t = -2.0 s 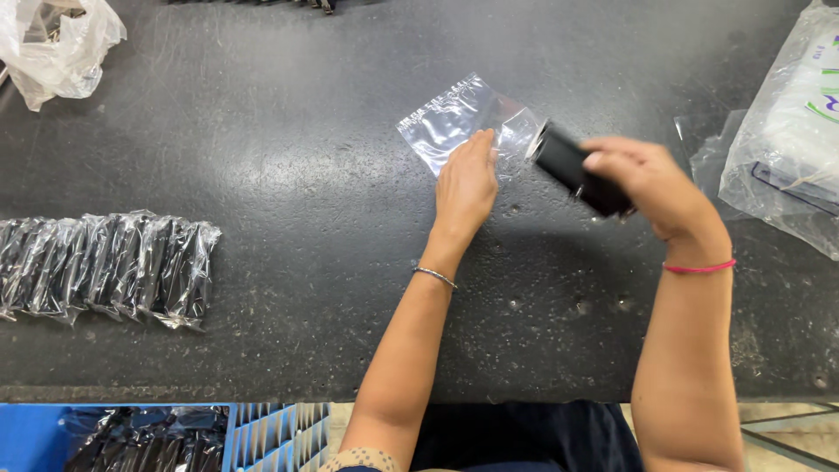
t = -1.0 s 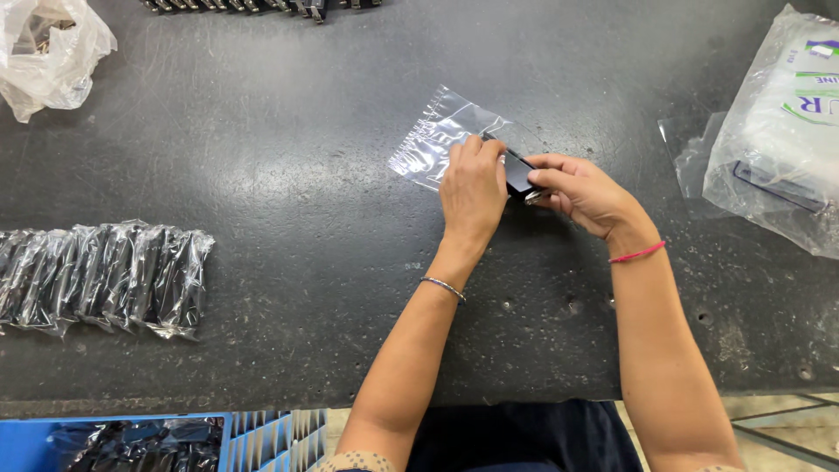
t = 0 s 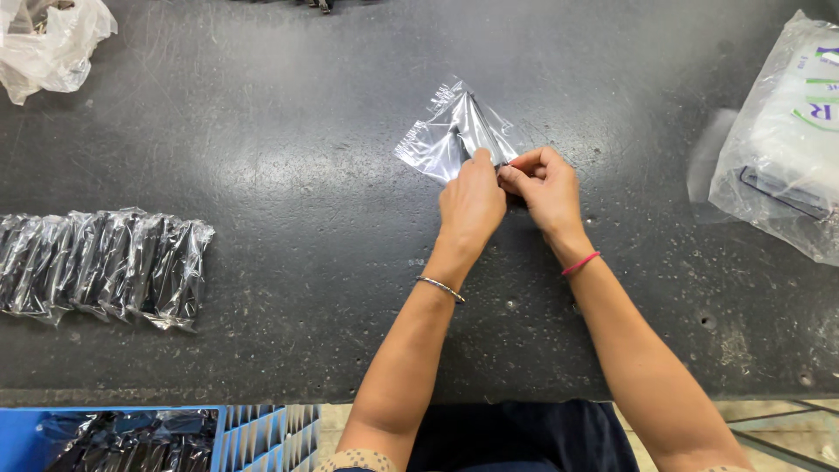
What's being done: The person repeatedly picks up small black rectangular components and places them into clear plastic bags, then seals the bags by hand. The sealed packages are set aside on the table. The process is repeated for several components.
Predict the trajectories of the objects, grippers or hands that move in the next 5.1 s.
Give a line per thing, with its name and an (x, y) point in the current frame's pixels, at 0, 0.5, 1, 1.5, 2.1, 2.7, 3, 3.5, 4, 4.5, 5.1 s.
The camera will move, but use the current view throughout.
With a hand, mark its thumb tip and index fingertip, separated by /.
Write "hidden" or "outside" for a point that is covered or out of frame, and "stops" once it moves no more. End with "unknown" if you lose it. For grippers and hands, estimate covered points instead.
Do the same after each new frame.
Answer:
black rectangular component: (475, 131) (460, 129) (458, 131) (458, 129) (487, 223) (493, 230) (495, 223) (493, 220) stops
small clear plastic bag: (458, 135) (453, 136) (452, 132) (453, 130) (489, 227) (498, 225) (502, 214) (498, 212) (496, 209) (496, 204) (497, 197)
left hand: (494, 179)/(484, 167) (505, 172)/(498, 159) (510, 168)/(500, 156) (501, 145)/(491, 133) (491, 177)/(470, 135) (498, 178)/(487, 178) (497, 162)/(477, 167) (481, 153)/(474, 168) (471, 149)/(475, 158) (482, 137)/(479, 159) (496, 163)/(490, 167)
right hand: (506, 168)/(514, 164) (509, 174)/(504, 160) (489, 184)/(493, 149) (488, 174)/(490, 164) (538, 226)/(511, 183) (565, 197)/(550, 186) (578, 170)/(572, 161) (590, 153)/(586, 148) (554, 167)/(547, 146) (558, 150)/(548, 155) (566, 144)/(559, 139)

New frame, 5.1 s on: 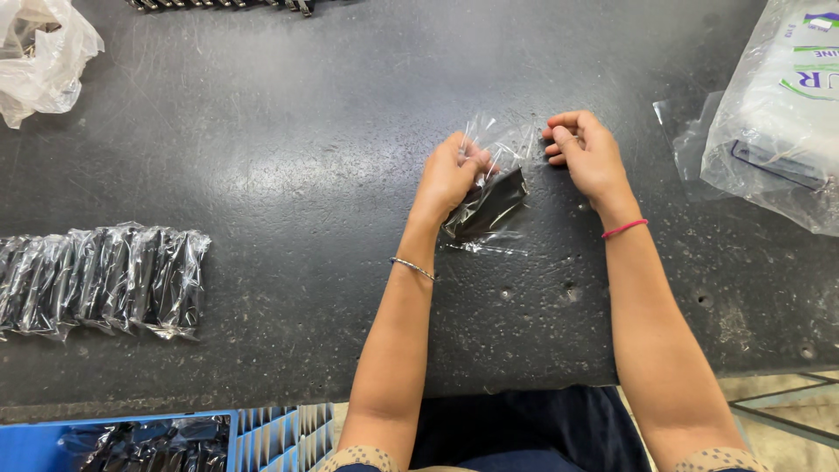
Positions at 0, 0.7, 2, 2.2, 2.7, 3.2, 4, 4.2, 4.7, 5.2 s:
black rectangular component: (486, 206) (495, 167) (489, 195) (492, 192) (499, 188) (496, 185) (508, 179) stops
small clear plastic bag: (489, 187) (496, 149) (488, 182) (494, 182) (503, 176) (504, 171) (519, 162) (515, 158) (509, 156) (512, 163)
left hand: (486, 153)/(480, 157) (476, 114)/(459, 120) (492, 140)/(481, 136) (500, 149)/(492, 135) (511, 161)/(493, 97) (517, 161)/(484, 119) (521, 172)/(499, 139) (516, 168)/(495, 147) (511, 160)/(490, 150) (514, 165)/(499, 149)
right hand: (554, 130)/(548, 124) (522, 148)/(512, 135) (508, 177)/(492, 167) (512, 175)/(497, 166) (517, 182)/(512, 166) (525, 174)/(517, 145) (553, 115)/(555, 116) (585, 100)/(581, 103) (532, 149)/(522, 137) (529, 152)/(513, 143)

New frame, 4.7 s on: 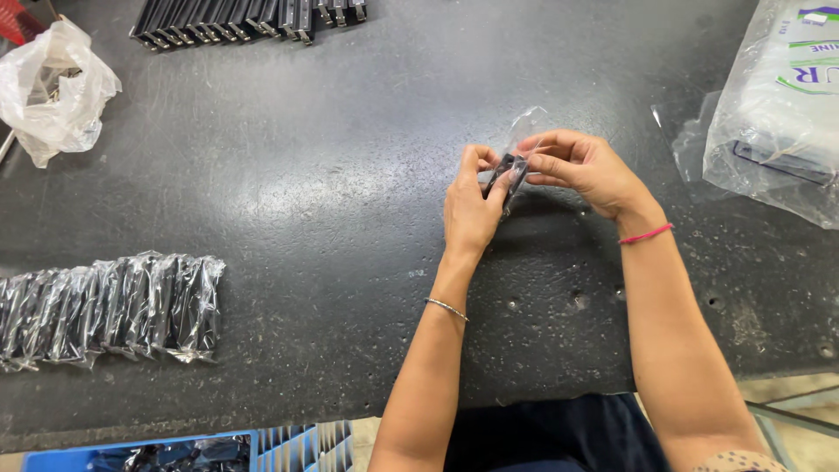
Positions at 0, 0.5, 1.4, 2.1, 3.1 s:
left hand: (512, 172)/(490, 163) (515, 176)/(500, 161) (504, 185)/(516, 148) stops

